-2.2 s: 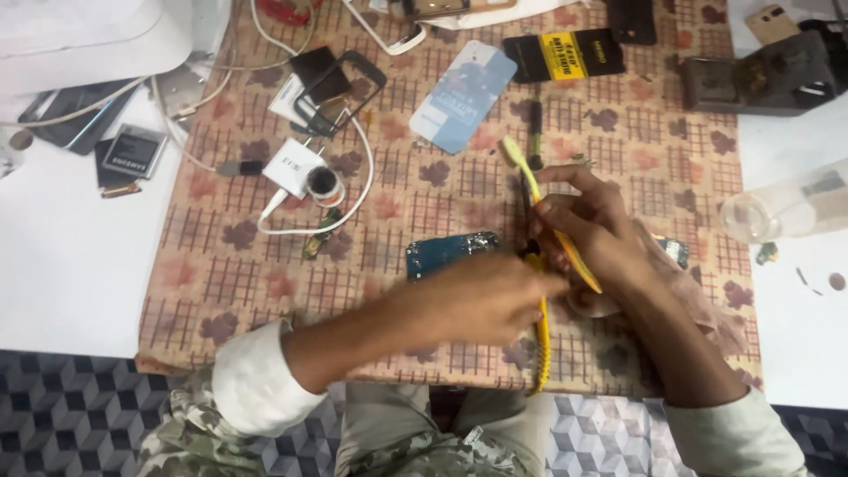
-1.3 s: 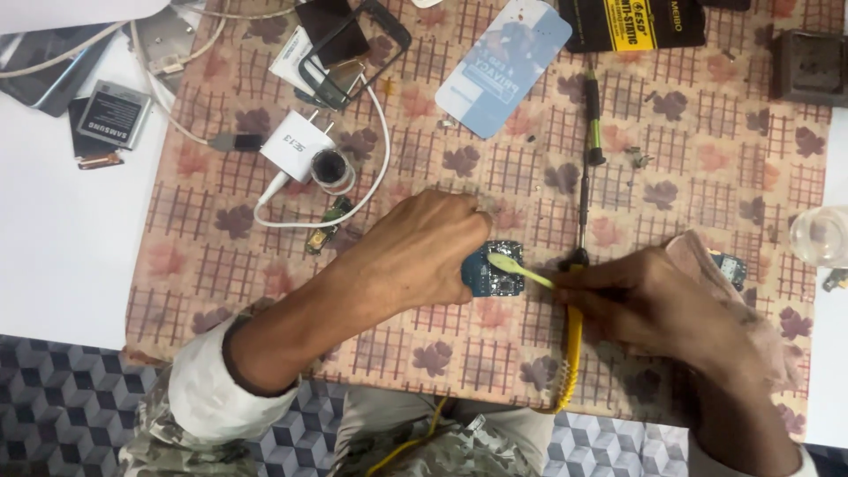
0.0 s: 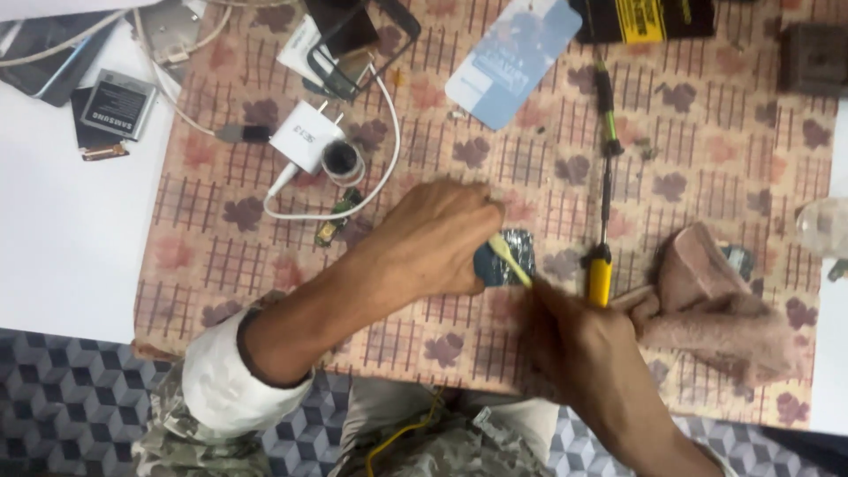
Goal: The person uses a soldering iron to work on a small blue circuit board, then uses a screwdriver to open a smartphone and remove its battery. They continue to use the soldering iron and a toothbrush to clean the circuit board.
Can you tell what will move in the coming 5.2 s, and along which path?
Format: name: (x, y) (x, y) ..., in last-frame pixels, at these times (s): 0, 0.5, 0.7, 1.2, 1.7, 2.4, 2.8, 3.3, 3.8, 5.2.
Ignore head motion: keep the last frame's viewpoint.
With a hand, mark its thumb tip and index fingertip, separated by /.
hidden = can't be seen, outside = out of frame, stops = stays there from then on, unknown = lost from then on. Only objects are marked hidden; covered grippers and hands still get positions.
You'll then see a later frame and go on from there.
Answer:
yellow and orange toothbrush: (530, 285) (524, 324) (526, 285) (530, 330) (535, 316) (547, 317) (552, 297) (787, 123) (757, 97) (740, 95)
small blue circuit board: (493, 261) (496, 257) (488, 258) (490, 261) (492, 260) (492, 259) (492, 255) (493, 234) (498, 158) (491, 149)
left hand: (455, 256)/(467, 234) (468, 284)/(457, 242) (467, 278)/(488, 230) (464, 282)/(454, 239) (464, 277)/(458, 242) (466, 276)/(454, 242) (461, 276)/(452, 242) (461, 267)/(462, 217) (475, 192)/(487, 121) (462, 126)/(484, 114)
right hand: (547, 334)/(535, 315) (524, 337)/(513, 308) (522, 340)/(517, 328) (525, 341)/(539, 345) (529, 322)/(525, 336) (539, 326)/(539, 329) (562, 327)/(554, 318) (764, 146)/(742, 149) (742, 90)/(742, 114) (726, 94)/(720, 106)

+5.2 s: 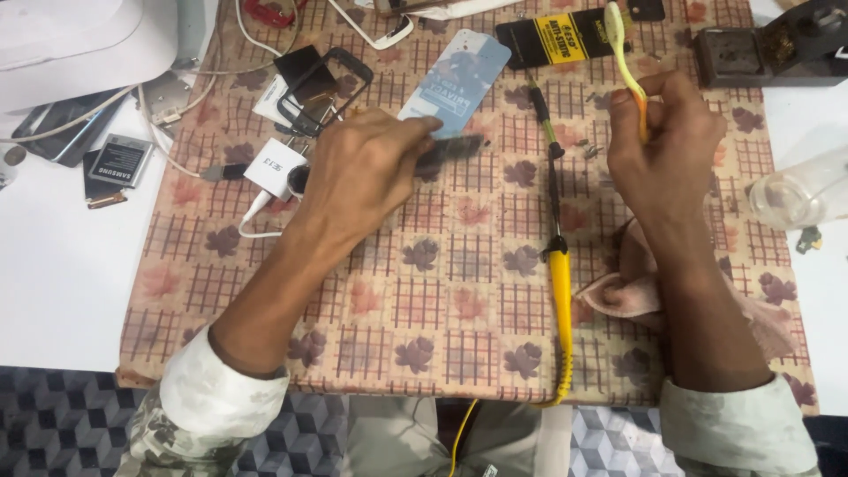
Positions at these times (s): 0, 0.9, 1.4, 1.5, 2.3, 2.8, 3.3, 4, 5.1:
yellow and orange toothbrush: (637, 90) (532, 195) (539, 223) (510, 228) (524, 230) (530, 237) (551, 235) (505, 241) (518, 225)
small blue circuit board: (441, 152) (437, 230) (446, 234) stops
left hand: (415, 136)/(432, 125) (435, 238)/(412, 222) (429, 262)/(417, 218) (429, 263)/(419, 218) (429, 261)/(417, 222) (430, 261)/(418, 221) (429, 261)/(417, 223) (429, 258)/(418, 220) (429, 265)/(414, 227)
right hand: (626, 91)/(626, 101) (551, 205)/(544, 203) (535, 228)/(527, 227) (524, 231)/(514, 230) (539, 229)/(525, 226) (533, 232)/(519, 235) (551, 235)/(536, 239) (521, 234)/(512, 235) (547, 225)/(535, 223)

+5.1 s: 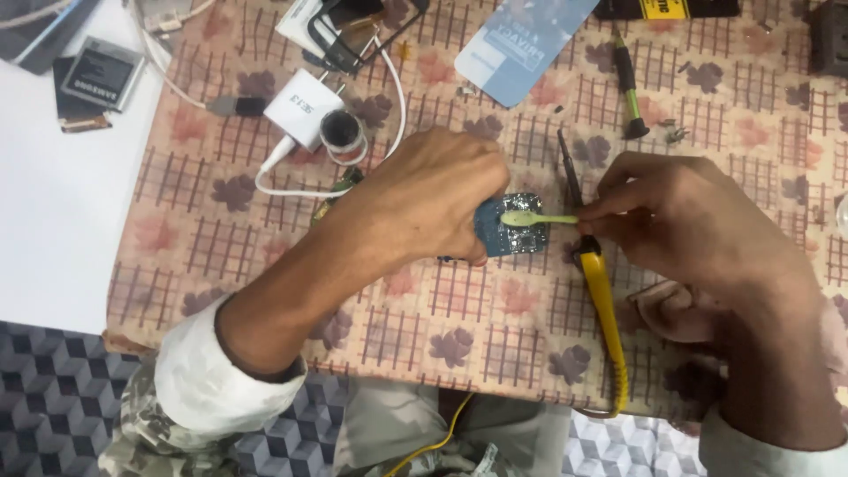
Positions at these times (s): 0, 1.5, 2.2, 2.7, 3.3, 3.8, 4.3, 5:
yellow and orange toothbrush: (578, 220) (665, 145) stops
small blue circuit board: (496, 227) (475, 225) (489, 216) (489, 216) (492, 211) (495, 213) stops
yellow-handled soldering iron: (591, 258) (760, 201) (726, 234) (697, 284) (671, 308) (658, 316) (652, 312) (650, 315)
left hand: (470, 255)/(459, 209) (455, 259)/(445, 198) (463, 251)/(460, 199) (468, 256)/(456, 191) (453, 228)/(454, 188) (434, 215)/(453, 190) (433, 217)/(456, 187) (438, 217)/(450, 201)
right hand: (613, 226)/(598, 221) (698, 298)/(692, 226) (700, 247)/(713, 234) (642, 268)/(674, 273) (656, 263)/(630, 266) (644, 263)/(633, 265) (644, 275)/(643, 285) (640, 276)/(650, 294)

